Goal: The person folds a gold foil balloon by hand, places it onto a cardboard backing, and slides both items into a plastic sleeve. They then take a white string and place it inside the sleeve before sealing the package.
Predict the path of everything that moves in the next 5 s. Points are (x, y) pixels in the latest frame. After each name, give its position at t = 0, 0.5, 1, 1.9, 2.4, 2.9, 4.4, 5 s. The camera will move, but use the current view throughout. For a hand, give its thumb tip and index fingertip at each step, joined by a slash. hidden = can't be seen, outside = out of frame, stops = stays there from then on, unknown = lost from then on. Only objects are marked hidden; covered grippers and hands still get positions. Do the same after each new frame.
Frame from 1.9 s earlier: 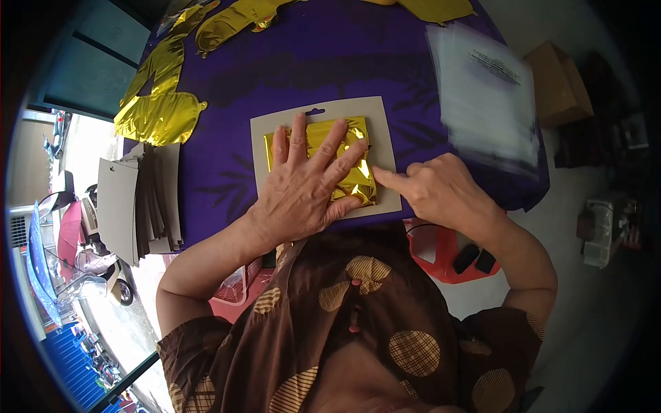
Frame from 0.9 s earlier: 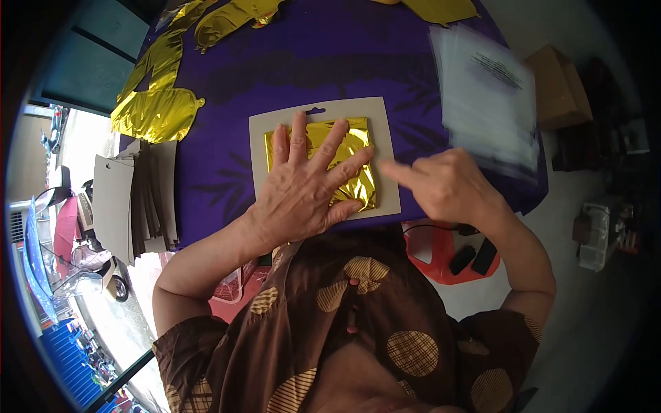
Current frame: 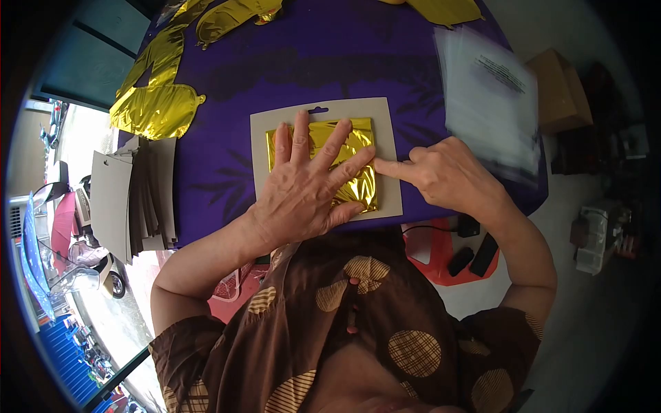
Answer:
folded gold foil balloon: (321, 166) (325, 166) (317, 165) (310, 172) (313, 173) (348, 198) (433, 191) (322, 153)
cardboard backing card: (325, 163) (329, 162) (321, 163) (317, 167) (321, 168) (348, 193) (436, 185) (321, 147)
left hand: (362, 207)/(371, 151) (366, 205)/(372, 148) (356, 203)/(362, 146) (214, 133)/(238, 112) (306, 210)/(294, 139) (332, 240)/(320, 171) (398, 146)/(354, 95) (266, 128)/(275, 121)
right hand: (417, 170)/(380, 159) (367, 190)/(362, 121) (315, 217)/(329, 112) (306, 203)/(311, 134) (310, 187)/(325, 114) (373, 268)/(355, 262) (441, 230)/(454, 197) (368, 258)/(359, 250)

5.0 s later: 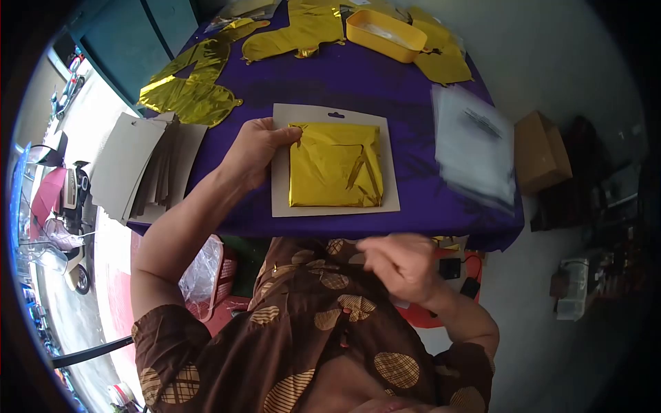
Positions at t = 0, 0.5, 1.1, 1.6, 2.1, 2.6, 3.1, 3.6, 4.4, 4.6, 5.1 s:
left hand: (300, 130)/(305, 129) (291, 131)/(275, 114) (362, 211)/(368, 140) (360, 219)/(372, 151) (361, 211)/(369, 144) (359, 212)/(372, 147) (360, 212)/(372, 146) (361, 212)/(368, 140) (363, 215)/(373, 152) (363, 216)/(374, 157) (364, 216)/(373, 159)
right hand: (372, 245)/(364, 237) (360, 203)/(364, 153) (380, 183)/(379, 149) (410, 171)/(395, 158) (406, 169)/(389, 162) (395, 169)/(384, 162) (388, 157)/(388, 146) (381, 149)/(383, 141) (380, 146)/(387, 144) (382, 147)/(385, 144) (390, 153)/(382, 138)

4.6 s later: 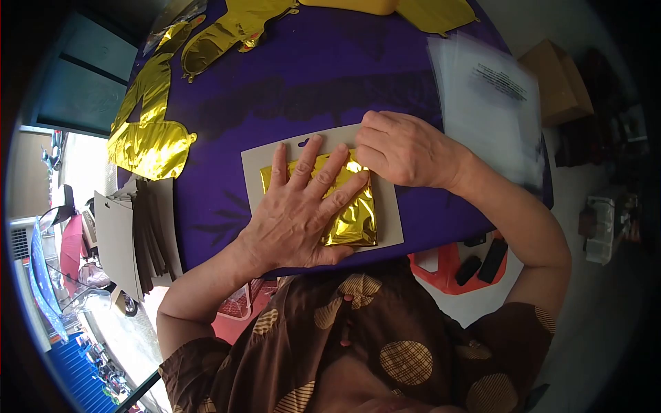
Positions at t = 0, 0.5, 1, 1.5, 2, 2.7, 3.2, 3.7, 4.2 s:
folded gold foil balloon: (319, 200) (320, 203) (319, 201) (320, 200) (320, 200) (315, 201) (322, 202) (340, 252) (339, 254)
cardboard backing card: (321, 194) (321, 194) (322, 192) (322, 193) (320, 195) (320, 195) (323, 197) (342, 246) (341, 248)
left hand: (358, 253)/(362, 174) (360, 253)/(362, 174) (360, 257)/(361, 173) (360, 249)/(360, 172) (362, 249)/(360, 172) (361, 245)/(360, 173) (360, 246)/(360, 175) (375, 287)/(376, 225) (375, 290)/(375, 228)
right hand: (371, 158)/(373, 155) (382, 165)/(368, 146) (399, 199)/(386, 170) (396, 250)/(378, 210) (389, 235)/(368, 228) (371, 294)/(372, 232) (397, 302)/(392, 277) (401, 271)/(364, 272) (396, 265)/(367, 259)

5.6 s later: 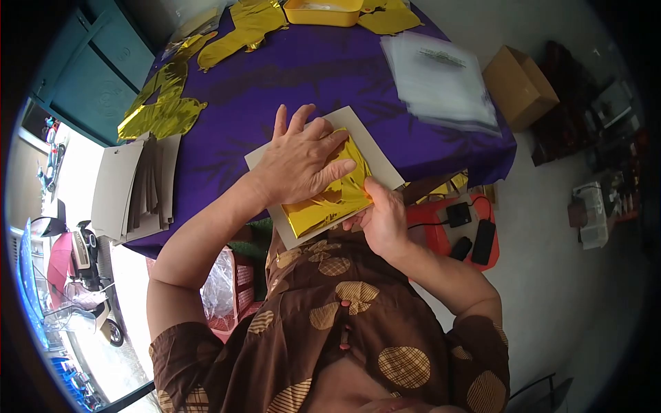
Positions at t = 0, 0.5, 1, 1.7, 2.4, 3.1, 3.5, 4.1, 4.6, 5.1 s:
folded gold foil balloon: (320, 183) (325, 184) (374, 175) (473, 164) (504, 161) (425, 168) (409, 166) (386, 199) (382, 201) (374, 202)
cardboard backing card: (322, 178) (326, 177) (376, 171) (468, 153) (495, 148) (416, 162) (404, 158) (380, 189) (376, 194) (370, 197)
clear plastic sleeve: (439, 78) (439, 78) (439, 78) (440, 78) (329, 78) (273, 140) (276, 145) (286, 146) (287, 145) (293, 145)
left hand: (353, 165)/(340, 132) (349, 154)/(341, 130) (373, 73)/(365, 70) (432, 85)/(427, 76) (348, 99)/(344, 82) (289, 162)/(274, 159) (293, 163)/(286, 161) (305, 170)/(301, 169) (312, 170)/(305, 170) (319, 176)/(311, 175)
right hand: (371, 177)/(348, 176) (370, 176)/(347, 181) (429, 178)/(406, 175) (513, 166)/(497, 148) (531, 172)/(517, 148) (471, 161)/(446, 151) (461, 162)/(442, 148) (436, 178)/(419, 164) (427, 176)/(409, 169) (418, 177)/(400, 173)

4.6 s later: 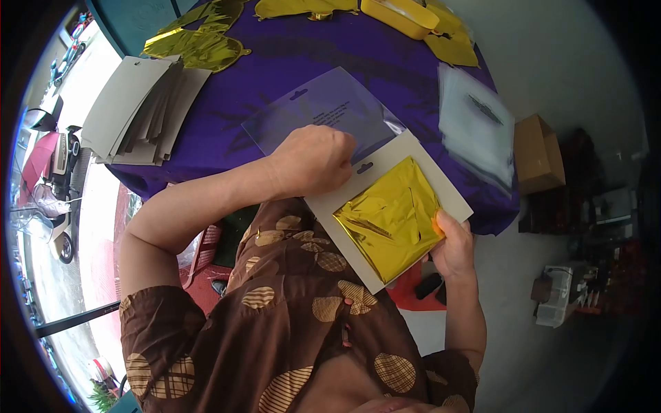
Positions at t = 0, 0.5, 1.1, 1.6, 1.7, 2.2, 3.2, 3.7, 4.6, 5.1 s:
folded gold foil balloon: (391, 218) (383, 216) (366, 212) (349, 220) (348, 220) (348, 218) (343, 214) (338, 226) (354, 214) (358, 211)
cardboard backing card: (389, 210) (382, 210) (368, 206) (351, 214) (351, 214) (351, 210) (343, 203) (338, 213) (355, 204) (360, 203)
clear plastic sleeve: (324, 128) (332, 131) (335, 132) (314, 139) (313, 139) (316, 131) (330, 129) (319, 136) (318, 124) (334, 116)
left hand: (340, 163)/(333, 160) (345, 172)/(337, 167) (321, 196)/(326, 180) (301, 209)/(301, 197) (301, 206)/(298, 195) (321, 195)/(317, 185) (259, 168)/(284, 179) (290, 190)/(299, 188) (281, 183)/(298, 159) (304, 162)/(306, 146)
right hand: (443, 211)/(427, 197) (435, 209)/(417, 198) (417, 215)/(397, 204) (399, 224)/(381, 215) (399, 223)/(378, 214) (400, 221)/(380, 210) (396, 229)/(376, 211) (388, 233)/(369, 222) (407, 217)/(390, 204) (413, 212)/(394, 204)

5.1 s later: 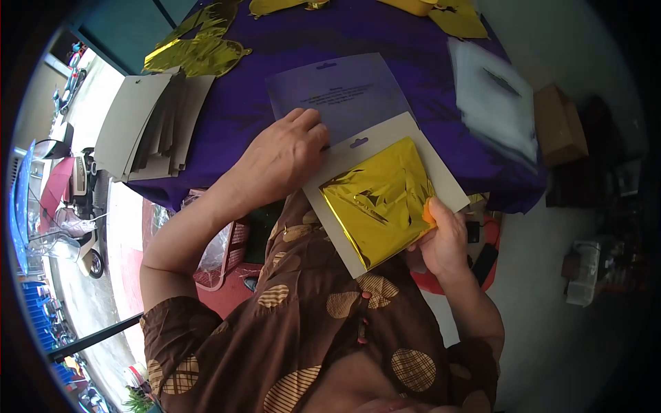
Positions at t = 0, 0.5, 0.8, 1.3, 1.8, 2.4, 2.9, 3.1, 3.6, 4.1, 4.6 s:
folded gold foil balloon: (381, 200) (381, 197) (381, 197) (379, 196) (380, 199) (383, 202) (388, 202) (387, 202) (390, 200) (397, 201) (400, 204)
cardboard backing card: (382, 192) (384, 189) (381, 189) (380, 188) (382, 190) (385, 195) (388, 195) (387, 195) (388, 195) (394, 195) (395, 195)
clear plastic sleeve: (342, 106) (343, 104) (340, 105) (340, 105) (340, 105) (337, 111) (337, 110) (338, 110) (336, 111) (332, 111) (327, 116)
left hand: (320, 156)/(320, 139) (328, 157)/(325, 136) (329, 158)/(323, 139) (334, 152)/(323, 138) (341, 150)/(327, 143) (368, 157)/(356, 146) (365, 159)/(359, 148) (363, 160)/(359, 150) (374, 157)/(363, 144) (392, 161)/(383, 142) (376, 172)/(376, 156)
right hand: (438, 197)/(418, 189) (436, 195)/(419, 187) (435, 195)/(417, 188) (435, 195)/(414, 189) (435, 196)/(417, 189) (439, 197)/(418, 205) (450, 195)/(419, 192) (453, 200)/(421, 190) (430, 198)/(418, 187) (435, 196)/(426, 186) (435, 195)/(425, 179)

